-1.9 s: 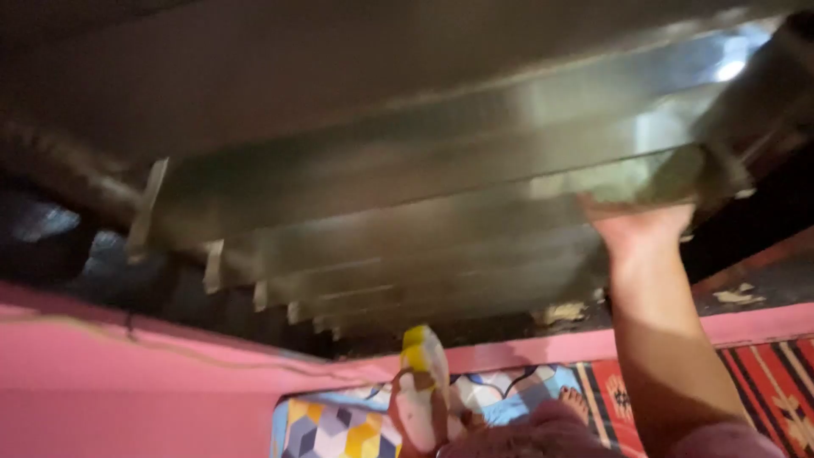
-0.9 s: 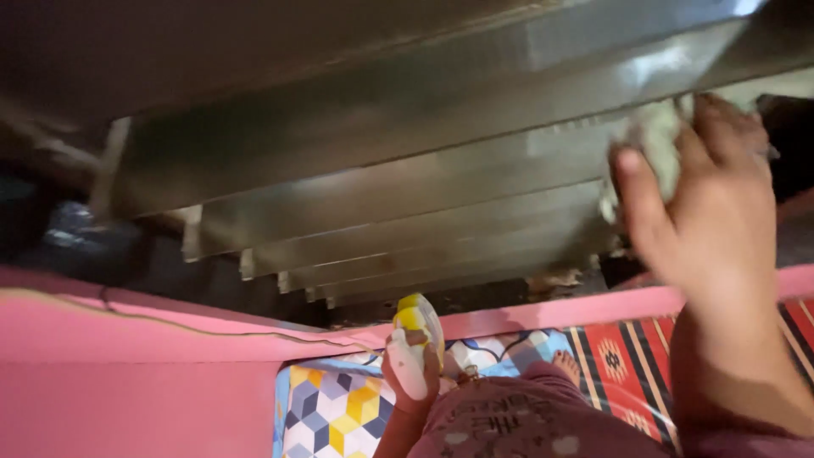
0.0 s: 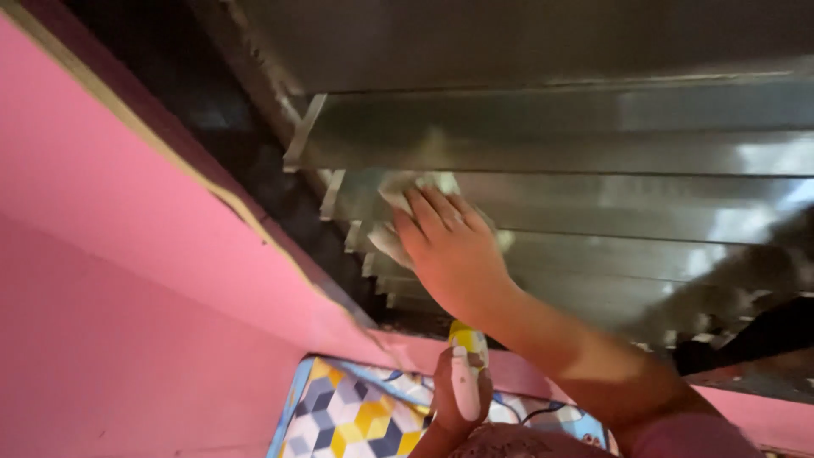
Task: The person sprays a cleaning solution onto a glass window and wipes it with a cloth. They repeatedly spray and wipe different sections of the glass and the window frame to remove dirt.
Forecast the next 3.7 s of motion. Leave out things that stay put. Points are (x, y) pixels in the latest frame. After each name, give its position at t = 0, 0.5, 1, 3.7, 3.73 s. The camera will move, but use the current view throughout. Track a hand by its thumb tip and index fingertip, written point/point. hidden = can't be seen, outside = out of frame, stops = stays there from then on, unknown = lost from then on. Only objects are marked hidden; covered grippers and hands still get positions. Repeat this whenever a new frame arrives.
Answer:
light green cloth: (417, 204) (772, 246) outside (696, 155) (697, 158)
yellow and white spray bottle: (467, 365) (469, 356) (471, 356) (537, 343) (537, 343)
right hand: (412, 243)/(400, 212) (724, 271)/(766, 256) outside (659, 165)/(709, 114) (660, 172)/(709, 117)

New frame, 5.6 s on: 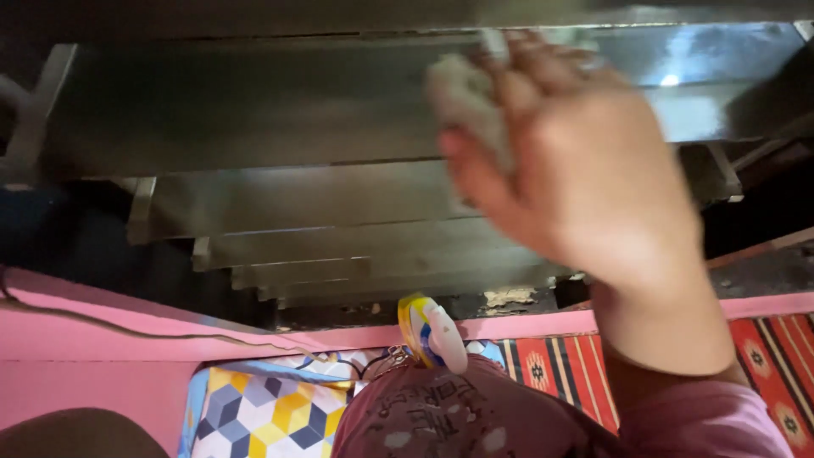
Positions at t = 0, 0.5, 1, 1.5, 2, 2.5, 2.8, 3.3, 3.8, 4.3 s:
light green cloth: (477, 102) (563, 123) (650, 102) (445, 137) (631, 247) (442, 196) (294, 230) (273, 264) (564, 237) (302, 268)
yellow and white spray bottle: (431, 332) (431, 332) (431, 332) (444, 345) (438, 339) (387, 357) (352, 366) (348, 350) (350, 356) (350, 403)
right hand: (451, 144)/(481, 63) (534, 169)/(553, 84) (611, 131)/(642, 99) (351, 202)/(418, 125) (595, 259)/(638, 205) (350, 224)/(407, 205) (237, 267)/(203, 238) (258, 282)/(294, 255) (570, 210)/(601, 223) (329, 336)/(329, 311)

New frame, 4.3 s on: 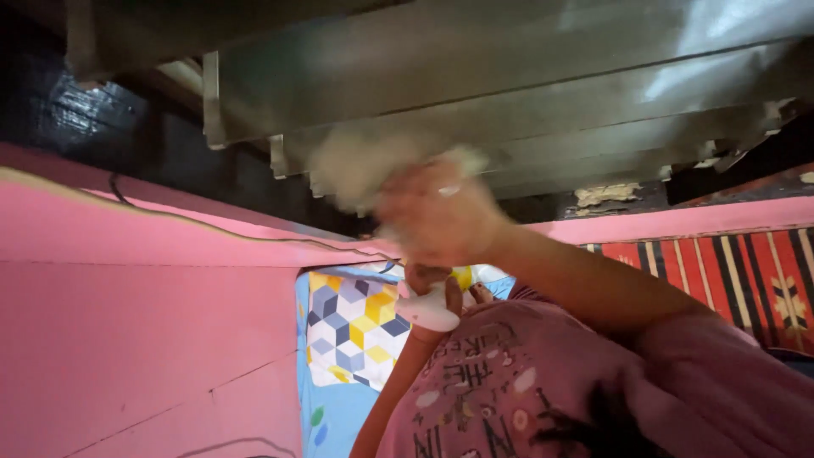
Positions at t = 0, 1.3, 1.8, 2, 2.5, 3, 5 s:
light green cloth: (375, 163) (687, 214) (688, 211) (685, 211) (729, 216) (746, 185) (290, 143)
yellow and white spray bottle: (434, 298) (438, 263) (438, 274) (436, 273) (434, 266) (433, 258) (433, 249)
glass louver window slats: (483, 89) (483, 89) (483, 89) (482, 97) (496, 83) (482, 67) (487, 32)
left hand: (454, 270)/(430, 268) (447, 264)/(439, 265) (452, 275)/(441, 277) (451, 275)/(441, 277) (445, 268)/(438, 265) (447, 258)/(440, 256) (457, 244)/(451, 238)
right hand: (410, 232)/(408, 207) (709, 186)/(682, 184) (743, 162)/(707, 149) (748, 158)/(710, 141) (801, 202)/(772, 179) outside/(805, 142) (339, 154)/(333, 156)

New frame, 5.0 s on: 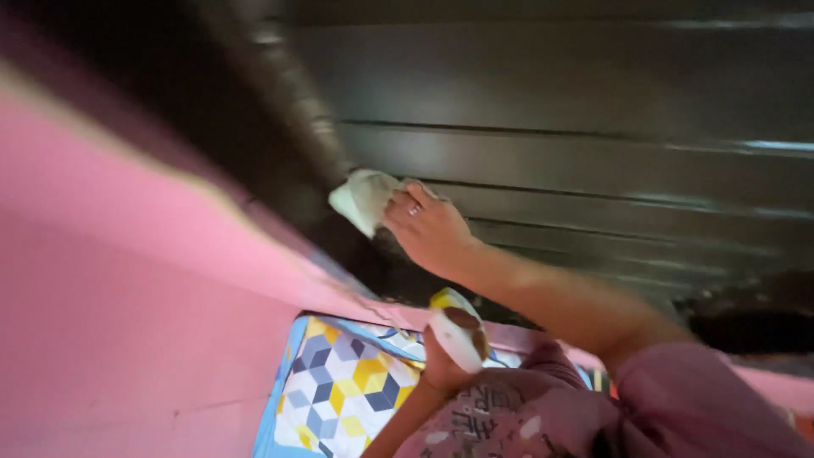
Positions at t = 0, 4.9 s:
light green cloth: (366, 200) outside

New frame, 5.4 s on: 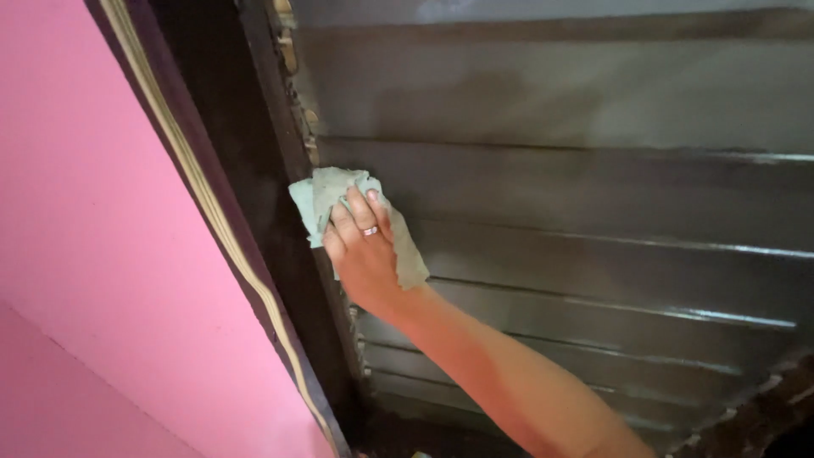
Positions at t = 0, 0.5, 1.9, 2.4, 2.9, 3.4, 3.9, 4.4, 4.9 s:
light green cloth: (346, 214) (730, 270) (542, 396) (730, 435) (394, 432) outside outside outside outside
right hand: (332, 235)/(336, 225) (651, 289)/(703, 244) (506, 405)/(507, 387) (639, 430)/(708, 426) (408, 456)/(401, 446) outside outside outside outside

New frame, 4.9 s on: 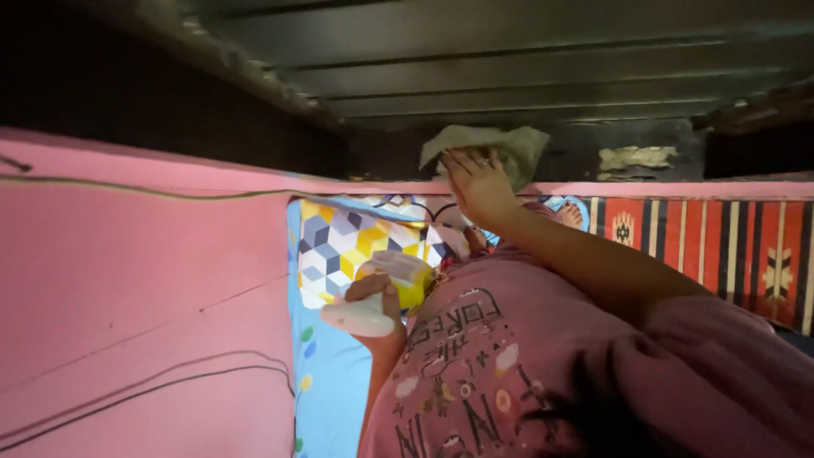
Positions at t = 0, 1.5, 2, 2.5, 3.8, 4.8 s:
light green cloth: (490, 150) (542, 163) outside outside outside outside
yellow and white spray bottle: (382, 290) (497, 250) (582, 255) (709, 253) outside outside
left hand: (392, 282)/(372, 292) (505, 258)/(504, 252) (589, 259)/(584, 251) (689, 271)/(688, 253) outside outside
right hand: (446, 179)/(441, 159) (523, 207)/(540, 159) outside outside outside outside

